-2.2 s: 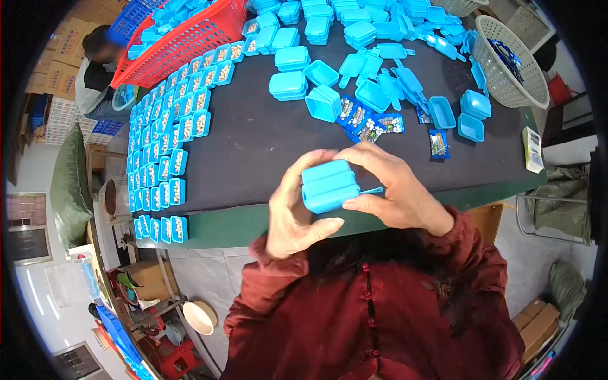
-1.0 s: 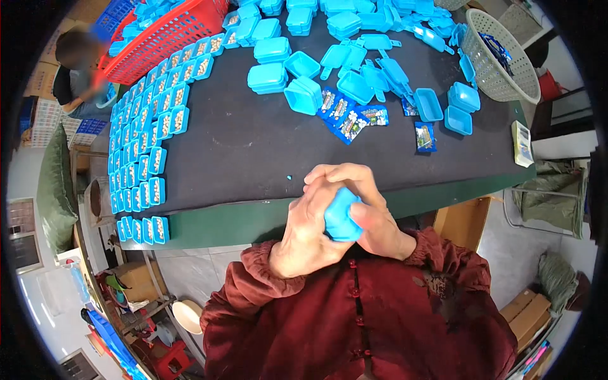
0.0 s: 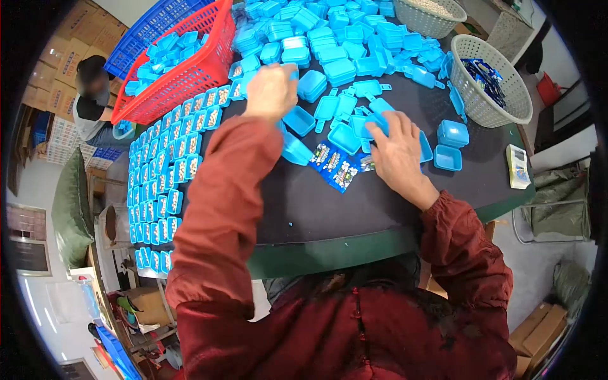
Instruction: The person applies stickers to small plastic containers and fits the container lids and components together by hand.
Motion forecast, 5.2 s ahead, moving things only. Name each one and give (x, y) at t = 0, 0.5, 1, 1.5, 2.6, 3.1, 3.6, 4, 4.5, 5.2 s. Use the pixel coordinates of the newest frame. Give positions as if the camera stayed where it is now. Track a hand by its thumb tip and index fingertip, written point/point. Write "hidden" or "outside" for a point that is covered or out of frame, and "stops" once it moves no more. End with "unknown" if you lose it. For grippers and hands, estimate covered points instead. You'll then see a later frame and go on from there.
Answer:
deep blue container base: (295, 150) (296, 140) (291, 197) (241, 203) (306, 220) stops
shallow blue container lid: (296, 146) (297, 136) (294, 195) (290, 186) hidden (296, 181) stops
blue printed packet: (323, 154) (323, 154) (323, 154) (323, 154) (332, 147) (331, 134) (332, 150) (318, 144) (339, 155) (307, 189)
blue printed packet: (366, 163) (366, 163) (366, 163) (366, 163) (375, 172) (372, 157) (356, 156) (367, 152) (359, 157) (362, 160)
blue printed packet: (333, 163) (333, 163) (333, 163) (333, 163) (338, 159) (333, 136) (348, 148) (365, 145) (357, 141) (369, 145)
left hand: (295, 83)/(291, 68) (298, 148)/(291, 121) (269, 181)/(299, 194) (253, 213)/(236, 185) (321, 159)/(324, 149) (320, 136)/(320, 137) (328, 140)/(329, 148) (310, 138)/(312, 137) (326, 167)/(325, 157) (296, 204)/(294, 176)
right hand: (377, 140)/(371, 119) (321, 171)/(319, 141) (293, 218)/(288, 176) (296, 200)/(293, 176) (383, 171)/(382, 168) (378, 158)/(378, 158) (362, 154)/(361, 150) (383, 150)/(381, 146) (364, 155)/(362, 149) (321, 188)/(313, 189)

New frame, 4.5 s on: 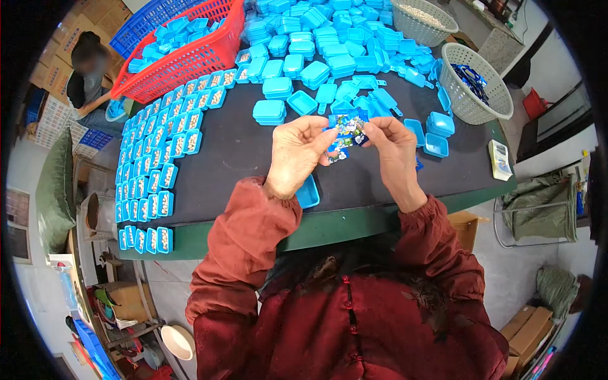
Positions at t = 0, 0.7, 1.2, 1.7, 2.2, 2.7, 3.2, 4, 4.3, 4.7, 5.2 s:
shallow blue container lid: (298, 156) (298, 156) (298, 156) (298, 156) (298, 156) (298, 156) (290, 137) (289, 148) stops
blue printed packet: (344, 127) (314, 155) (323, 161) (302, 188) (302, 190) (301, 188) (314, 186) (312, 180) (315, 184) (310, 188) hidden
flat blue insert with handle: hidden hidden hidden hidden hidden hidden hidden (421, 66) (398, 73) (321, 175) (310, 184)
left hand: (334, 135)/(333, 127) (303, 167)/(304, 140) (307, 197)/(293, 171) (302, 206)/(293, 171) (304, 207)/(303, 189) (299, 203)/(305, 188) (288, 151)/(293, 143) (312, 199)/(308, 174) (312, 201)/(307, 170) (309, 204)/(295, 165) (310, 203)/(296, 163)
right hand: (366, 128)/(365, 124) (328, 153)/(319, 156) (330, 158)/(327, 154) (311, 180)/(305, 176) (311, 189)/(306, 185) (319, 198)/(309, 187) (328, 198)/(325, 189) (412, 81)/(418, 76) (404, 88)/(409, 76) (334, 184)/(320, 164) (326, 192)/(312, 173)

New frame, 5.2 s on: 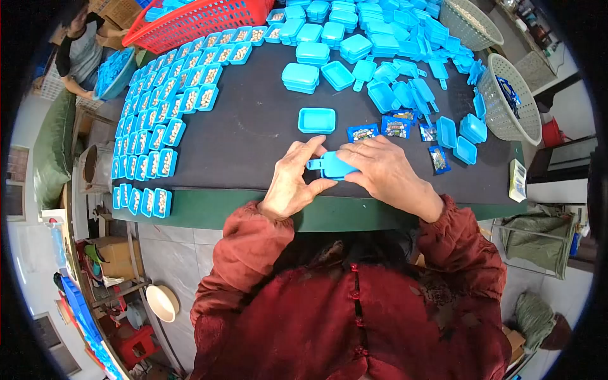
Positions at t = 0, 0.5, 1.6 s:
left hand: (332, 185)/(325, 139) (333, 185)/(328, 145) (331, 180)/(339, 156)

